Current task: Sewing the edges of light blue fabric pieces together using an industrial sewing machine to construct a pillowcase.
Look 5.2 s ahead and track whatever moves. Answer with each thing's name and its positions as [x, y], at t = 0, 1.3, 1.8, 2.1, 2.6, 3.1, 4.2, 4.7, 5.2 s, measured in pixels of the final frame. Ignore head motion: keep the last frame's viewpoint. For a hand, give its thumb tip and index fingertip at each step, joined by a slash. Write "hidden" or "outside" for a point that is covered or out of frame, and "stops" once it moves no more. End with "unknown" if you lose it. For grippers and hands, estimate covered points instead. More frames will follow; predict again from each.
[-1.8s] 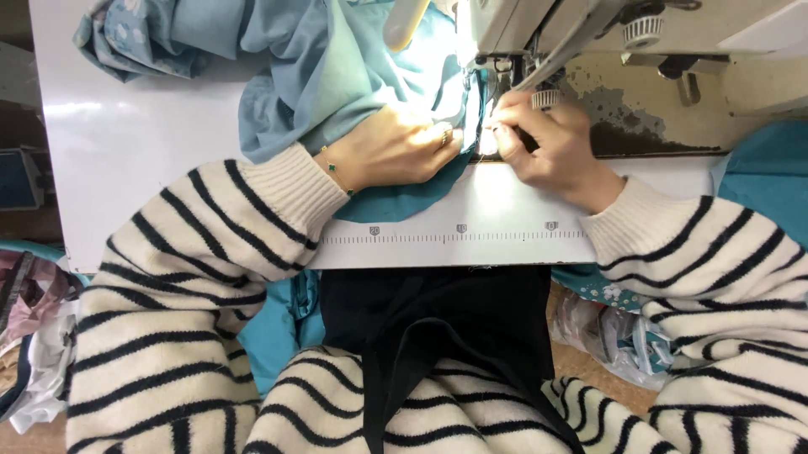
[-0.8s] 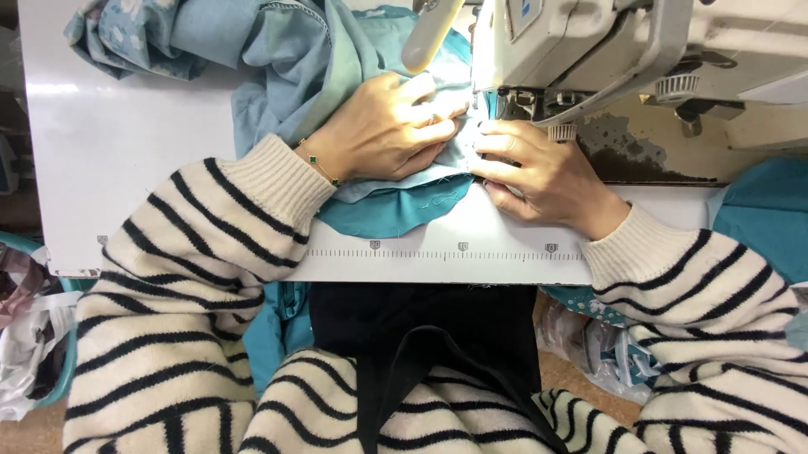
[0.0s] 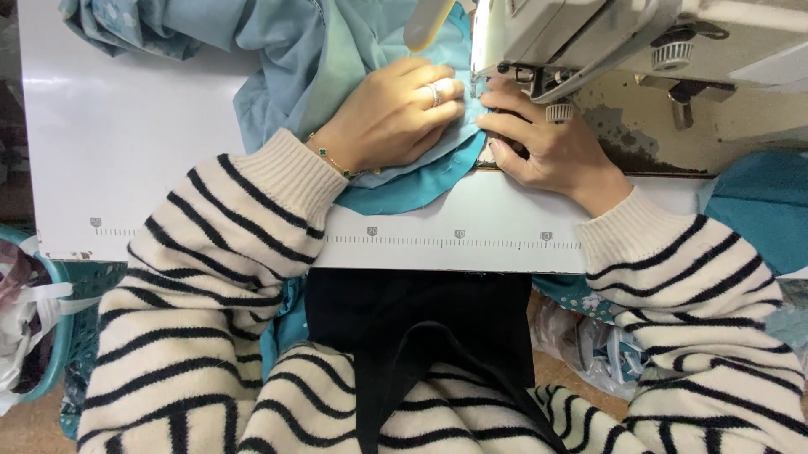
light blue fabric pillowcase with teal end panel: [341, 66] [331, 71] [338, 78] [343, 76] [347, 71] [344, 51] [344, 75] [337, 105] [324, 91]
left hand: [451, 106]/[445, 115] [417, 103]/[413, 113] [437, 118]/[423, 148] [456, 144]/[440, 153] [452, 143]/[441, 154] [454, 134]/[455, 126] [398, 119]/[419, 110] unknown
right hand: [494, 135]/[480, 121] [572, 306]/[576, 307] [392, 241]/[385, 202] [391, 243]/[382, 206] [493, 128]/[488, 129] [475, 157]/[464, 146] [502, 131]/[491, 119] [412, 228]/[401, 181] [377, 252]/[350, 178]

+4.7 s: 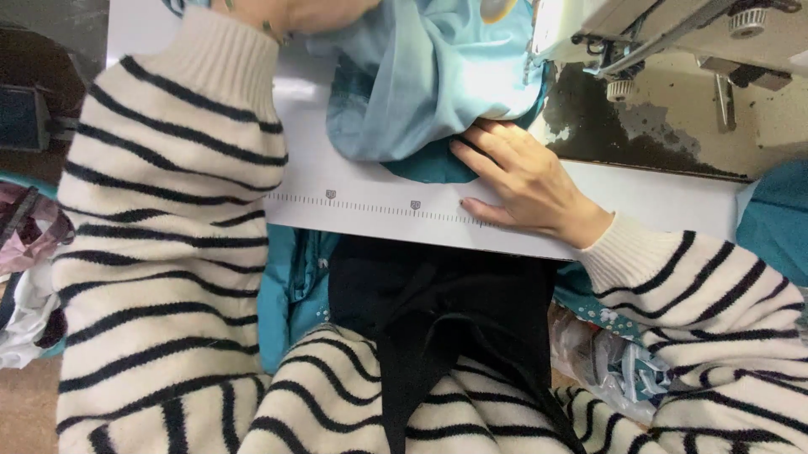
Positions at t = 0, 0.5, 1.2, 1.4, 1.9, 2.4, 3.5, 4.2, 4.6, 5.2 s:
light blue fabric pillowcase with teal end panel: [404, 69] [393, 57] [383, 76] [390, 76] [395, 54] [400, 53] [409, 23] [396, 34] [397, 33] [405, 31]
right hand: [459, 196]/[454, 148] [421, 218]/[403, 145] [482, 143]/[477, 144] [483, 150]/[480, 152] [508, 159]/[521, 149] [511, 162]/[516, 147] [542, 122]/[535, 109] [547, 119]/[539, 102] [483, 169]/[479, 140] [478, 180]/[476, 148]

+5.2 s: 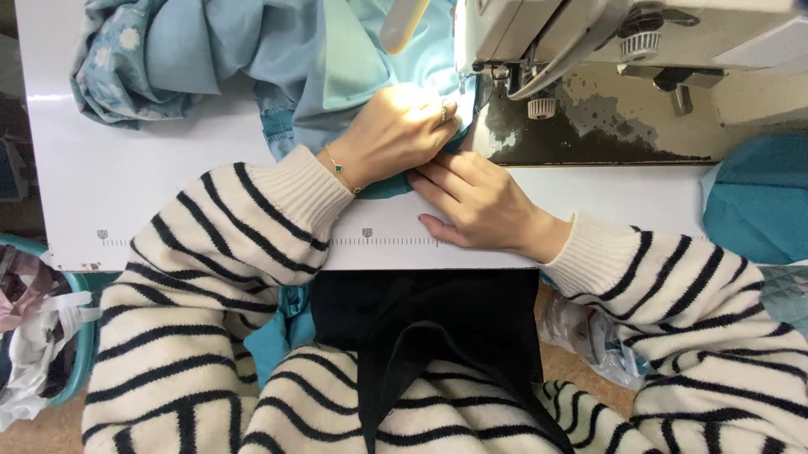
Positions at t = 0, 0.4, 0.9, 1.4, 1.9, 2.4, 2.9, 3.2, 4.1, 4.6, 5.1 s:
light blue fabric pillowcase with teal end panel: [316, 69] [316, 65] [308, 71] [301, 84] [312, 86] [305, 70] [311, 65] [306, 63] [301, 92] [296, 110] [305, 131]
left hand: [441, 108]/[436, 125] [432, 154]/[416, 151] [445, 144]/[464, 119] [431, 107]/[437, 106] [431, 128]/[401, 141] [446, 106]/[432, 118] [439, 158]/[431, 143] [434, 137]/[435, 130] [432, 106]/[438, 107] [315, 199]/[337, 165] [341, 230]/[354, 197]
right hand: [418, 213]/[413, 179] [467, 136]/[455, 128] [471, 144]/[465, 140] [480, 129]/[463, 112] [440, 185]/[433, 176] [407, 223]/[394, 185] [447, 189]/[449, 184] [461, 149]/[457, 135] [481, 122]/[472, 98] [411, 203]/[404, 183] [433, 212]/[435, 197]

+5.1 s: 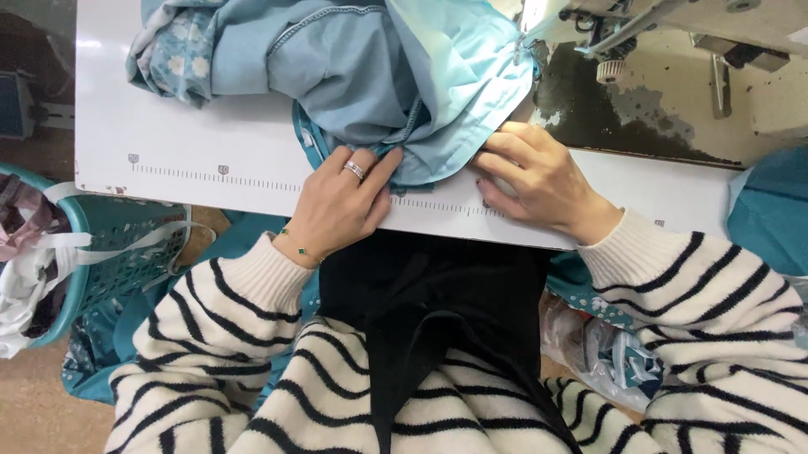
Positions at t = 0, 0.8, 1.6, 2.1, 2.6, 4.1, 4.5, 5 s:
light blue fabric pillowcase with teal end panel: [366, 78] [370, 50] [375, 43] [359, 36] [360, 36] [354, 84] [366, 80] [360, 45]
left hand: [382, 184]/[402, 152] [519, 105]/[493, 85] [500, 86]/[501, 97] [490, 93]/[486, 103] [497, 95]/[511, 77] [388, 162]/[378, 157] [424, 198]/[412, 157] [482, 105]/[504, 67]
right hand: [476, 177]/[479, 163] [481, 184]/[479, 168] [477, 186]/[471, 160] [527, 97]/[520, 80] [532, 98]/[522, 87] [463, 145]/[467, 121] [489, 138]/[494, 140] [488, 166]/[493, 159]

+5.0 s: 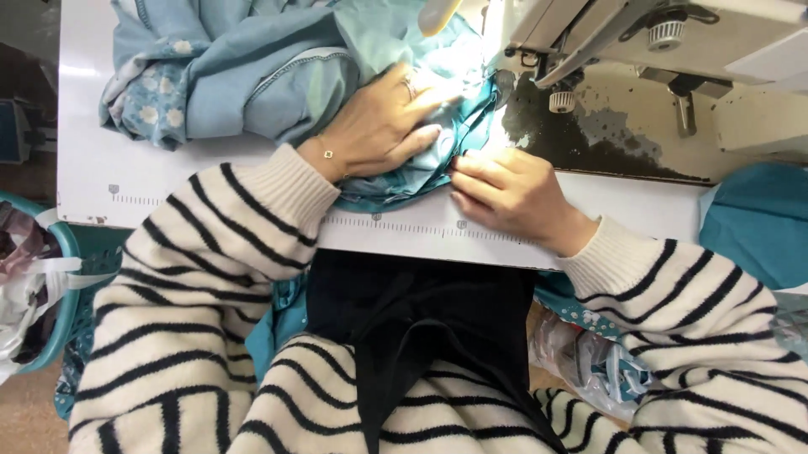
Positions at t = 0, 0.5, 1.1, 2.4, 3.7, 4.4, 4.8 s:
light blue fabric pillowcase with teal end panel: [322, 78] [324, 80] [324, 71] [340, 42] [339, 41] [327, 50] [327, 55]
left hand: [444, 131]/[463, 94] [456, 142]/[480, 126] [470, 144]/[469, 79] [456, 122]/[444, 132] [470, 128]/[480, 122] [475, 114]/[478, 97] [461, 103]/[464, 103]
right hand: [452, 189]/[457, 182] [453, 194]/[455, 188] [450, 196]/[446, 188] [441, 187]/[448, 163] [465, 175]/[466, 166] [483, 145]/[479, 138] [455, 158]/[459, 138]

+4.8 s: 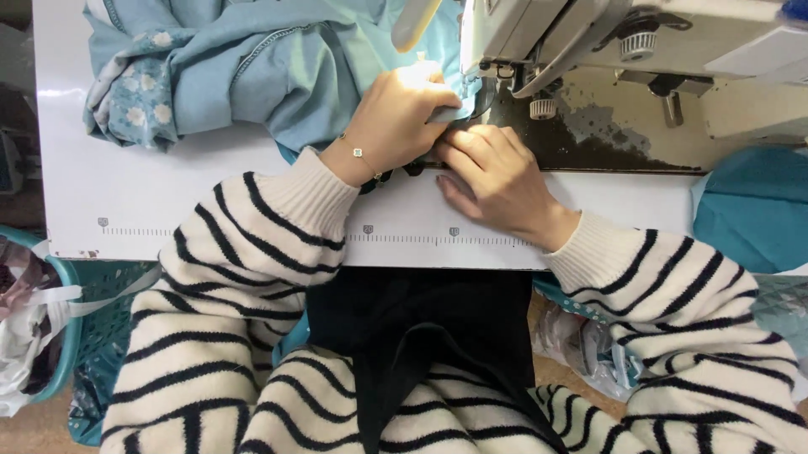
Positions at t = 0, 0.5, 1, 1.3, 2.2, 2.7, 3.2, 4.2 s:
light blue fabric pillowcase with teal end panel: [303, 76] [308, 74] [316, 80] [300, 73] [291, 46] [304, 56] [300, 55] [305, 59]
left hand: [444, 111]/[447, 110] [424, 139]/[449, 122] [403, 152]/[443, 145] [426, 117]/[442, 127] [425, 64]/[402, 88] [415, 161]/[401, 159] [411, 119]/[385, 138] [433, 115]/[436, 111]
right hand: [441, 169]/[444, 149] [444, 151]/[461, 162] [448, 166]/[467, 174] [427, 155]/[435, 154] [441, 174]/[453, 169] [407, 184]/[423, 194] [409, 162]/[425, 176] [366, 195]/[376, 180]

